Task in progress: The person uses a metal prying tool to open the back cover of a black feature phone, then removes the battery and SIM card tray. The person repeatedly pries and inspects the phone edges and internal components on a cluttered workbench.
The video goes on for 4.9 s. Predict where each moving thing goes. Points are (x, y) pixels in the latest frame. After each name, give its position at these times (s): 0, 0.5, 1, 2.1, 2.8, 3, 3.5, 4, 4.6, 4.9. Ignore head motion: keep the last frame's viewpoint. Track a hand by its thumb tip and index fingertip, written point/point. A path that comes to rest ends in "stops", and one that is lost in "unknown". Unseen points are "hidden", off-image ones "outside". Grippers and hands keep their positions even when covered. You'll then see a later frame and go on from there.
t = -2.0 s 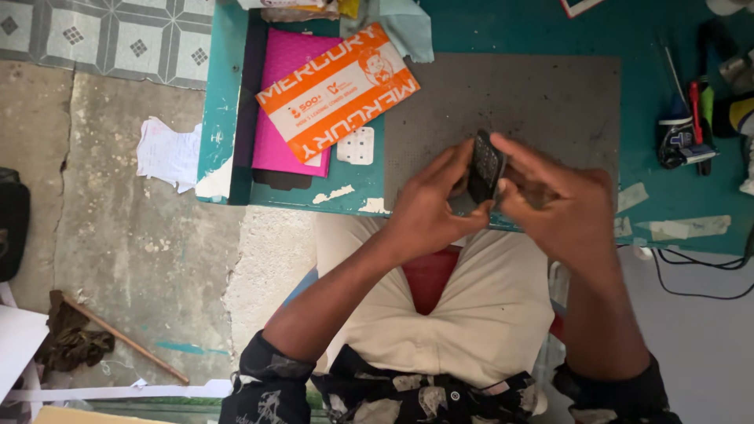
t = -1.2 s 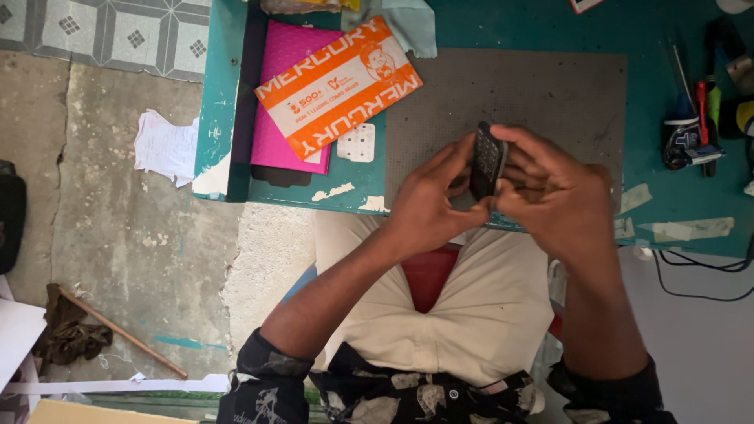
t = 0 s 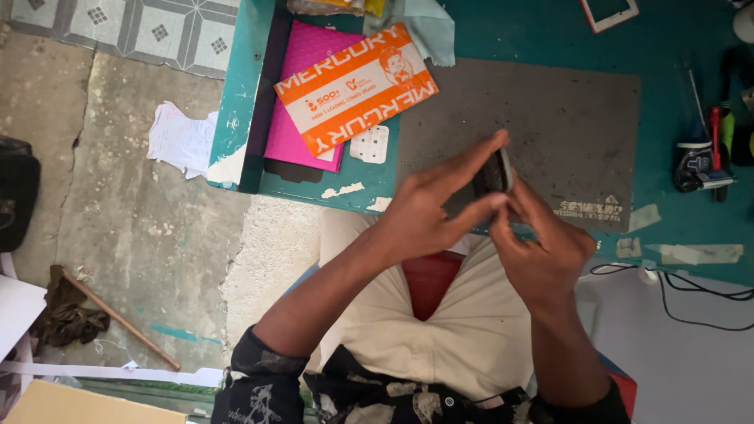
black feature phone: (496, 174) (490, 196) (479, 209) (503, 166) (509, 155) (503, 135) (508, 83) (483, 42) (479, 43) (495, 57)
left hand: (504, 201)/(496, 129) (484, 225)/(492, 151) (475, 234)/(482, 174) (492, 197)/(510, 103) (498, 203)/(524, 93) (492, 178)/(516, 53) (494, 113)/(515, 1) (480, 92)/outside (467, 112)/outside (465, 110)/outside
right hand: (496, 202)/(514, 167) (510, 220)/(529, 191) (491, 232)/(509, 209) (508, 205)/(540, 175) (505, 194)/(533, 172) (488, 175)/(525, 154) (501, 127)/(533, 112) (482, 99)/(519, 83) (481, 93)/(512, 53) (467, 114)/(517, 5)

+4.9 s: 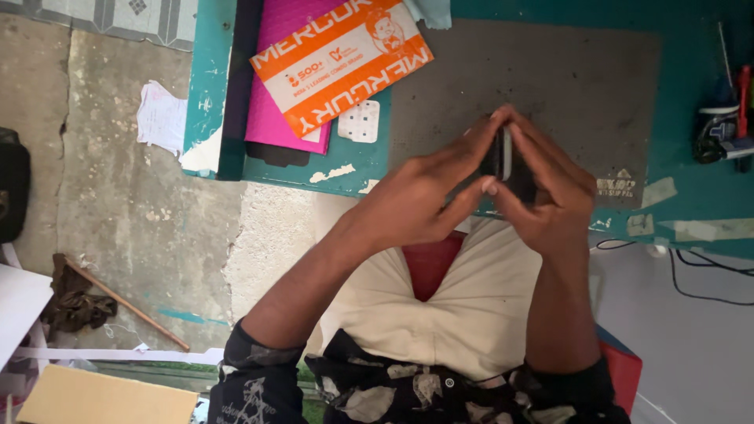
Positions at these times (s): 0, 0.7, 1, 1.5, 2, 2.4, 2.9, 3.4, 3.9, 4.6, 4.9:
black feature phone: (503, 154) (509, 163) (509, 165) (510, 174) (505, 185) (494, 187) (505, 173) (515, 203) (516, 217) (495, 43) (487, 61)
left hand: (487, 183)/(493, 114) (483, 190)/(494, 130) (477, 193)/(499, 134) (483, 202)/(500, 147) (474, 219)/(495, 166) (467, 222)/(485, 176) (471, 197)/(492, 176) (494, 256)/(511, 166) (489, 247)/(504, 188) (494, 6)/outside (485, 26)/outside
right hand: (486, 178)/(515, 127) (480, 189)/(519, 134) (482, 183)/(520, 131) (481, 183)/(521, 133) (485, 187)/(518, 150) (472, 193)/(505, 159) (497, 186)/(534, 176) (533, 230)/(584, 155) (524, 238)/(555, 174) (508, 9)/outside (502, 32)/outside

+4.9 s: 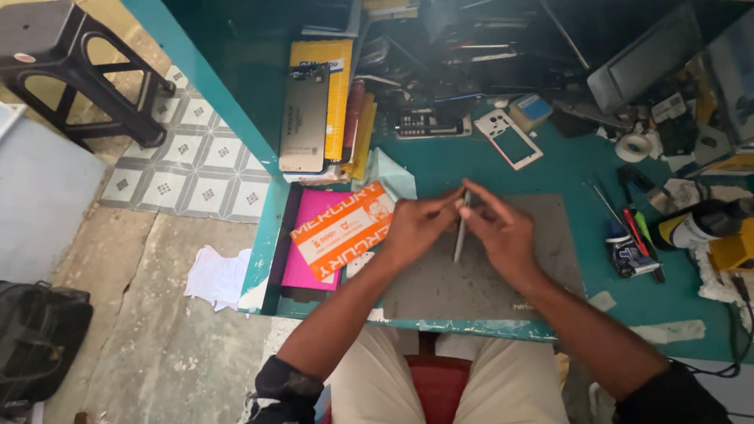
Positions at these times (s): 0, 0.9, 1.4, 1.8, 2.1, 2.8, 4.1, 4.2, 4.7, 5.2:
black feature phone: (461, 228) (446, 236) (447, 236) (453, 218) (453, 229) (460, 228) (457, 223) (456, 223) (467, 217) (509, 213)
left hand: (455, 207)/(459, 191) (445, 217)/(449, 209) (448, 226)/(449, 214) (451, 236)/(449, 196) (453, 243)/(453, 204) (458, 247)/(448, 202) (455, 235)/(439, 209) (455, 234)/(439, 209) (459, 234)/(458, 205) (479, 274)/(470, 216)
right hand: (464, 212)/(467, 183) (450, 228)/(456, 194) (451, 232)/(457, 197) (455, 241)/(462, 190) (455, 245)/(461, 197) (461, 239)/(468, 205) (457, 234)/(463, 202) (456, 234)/(462, 202) (461, 232)/(472, 193) (540, 204)/(527, 171)

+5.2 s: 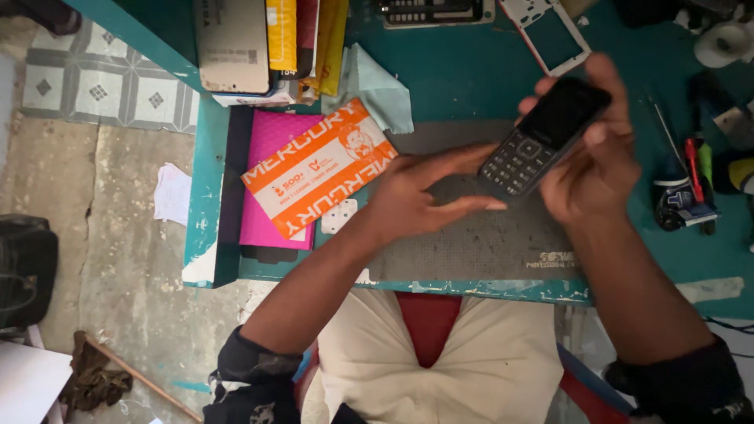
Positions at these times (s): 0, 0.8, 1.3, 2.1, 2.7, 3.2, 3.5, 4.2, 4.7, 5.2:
black feature phone: (544, 139) (483, 189) (475, 188) (463, 170) (463, 166) (463, 166) (464, 168) (453, 138) (440, 115) (435, 139)
left hand: (494, 215)/(490, 140) (489, 204)/(487, 149) (489, 205)/(474, 151) (472, 182)/(461, 136) (468, 186)/(458, 135) (467, 177)/(458, 132) (463, 176)/(459, 134) (470, 165)/(447, 106) (440, 134)/(428, 72) (414, 110)/(472, 118)
right hand: (591, 128)/(580, 79) (500, 206)/(511, 176) (484, 199)/(491, 183) (479, 191)/(488, 173) (472, 184)/(483, 166) (475, 185)/(480, 171) (479, 180)/(482, 169) (476, 164)/(477, 148) (453, 173)/(465, 118) (680, 100)/(699, 93)

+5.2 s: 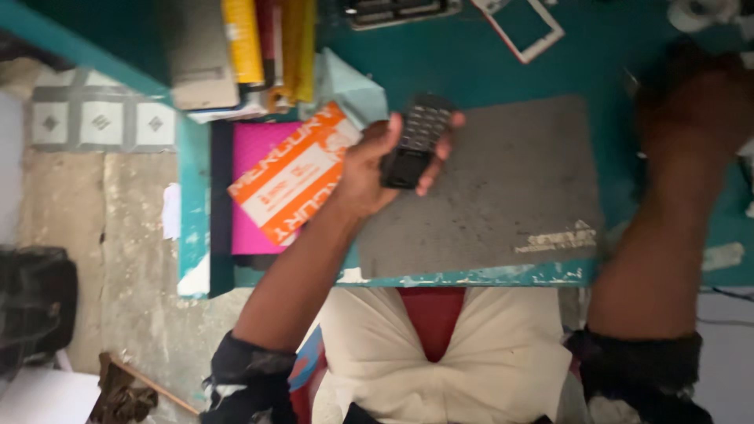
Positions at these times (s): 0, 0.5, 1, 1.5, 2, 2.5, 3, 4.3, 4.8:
black feature phone: (417, 141) (423, 160) (416, 132) (428, 125) (447, 126) (454, 129) (455, 129) (440, 107) (439, 111)
thin metal prying tool: (631, 82) (614, 38) (489, 124) (502, 119) (490, 112) (453, 122) (482, 121) (535, 45) (535, 41)
left hand: (392, 115)/(452, 117) (398, 122)/(465, 142) (385, 95)/(452, 89) (415, 118)/(451, 98) (447, 151)/(463, 107) (455, 153)/(468, 111) (452, 151)/(459, 110) (434, 116)/(452, 91) (436, 115)/(454, 95)
right hand: (666, 75)/(683, 66) (642, 66)/(640, 55) (559, 83)/(543, 62) (524, 124)/(517, 120) (508, 121)/(534, 113) (501, 127)/(532, 115) (490, 137)/(517, 123) (455, 100)/(462, 86) (457, 99)/(463, 83)

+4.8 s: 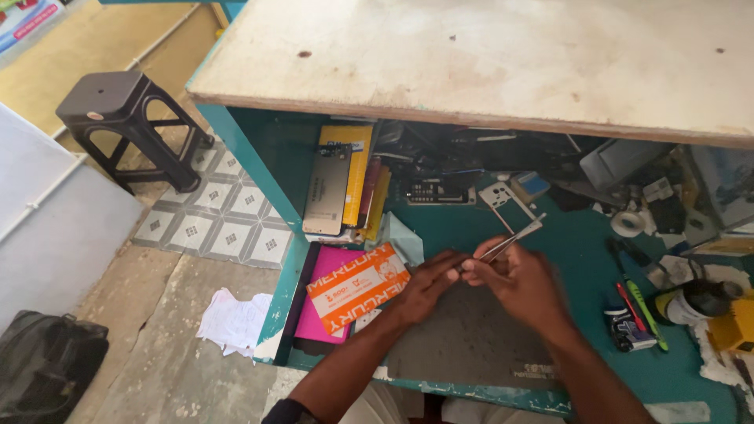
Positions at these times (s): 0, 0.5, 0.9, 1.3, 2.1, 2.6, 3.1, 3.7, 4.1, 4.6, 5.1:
thin metal prying tool: (508, 243) (508, 278) (510, 270) (513, 285) (508, 286) (496, 288) (483, 286) (498, 266) (528, 271) (531, 249) (529, 257)
right hand: (472, 264)/(477, 254) (463, 275)/(466, 264) (464, 270)/(469, 260) (464, 280)/(471, 268) (465, 276)/(466, 267) (454, 277)/(456, 264) (454, 283)/(452, 266) (465, 276)/(466, 263) (471, 271)/(483, 257) (480, 261)/(485, 253) (474, 263)/(483, 254)

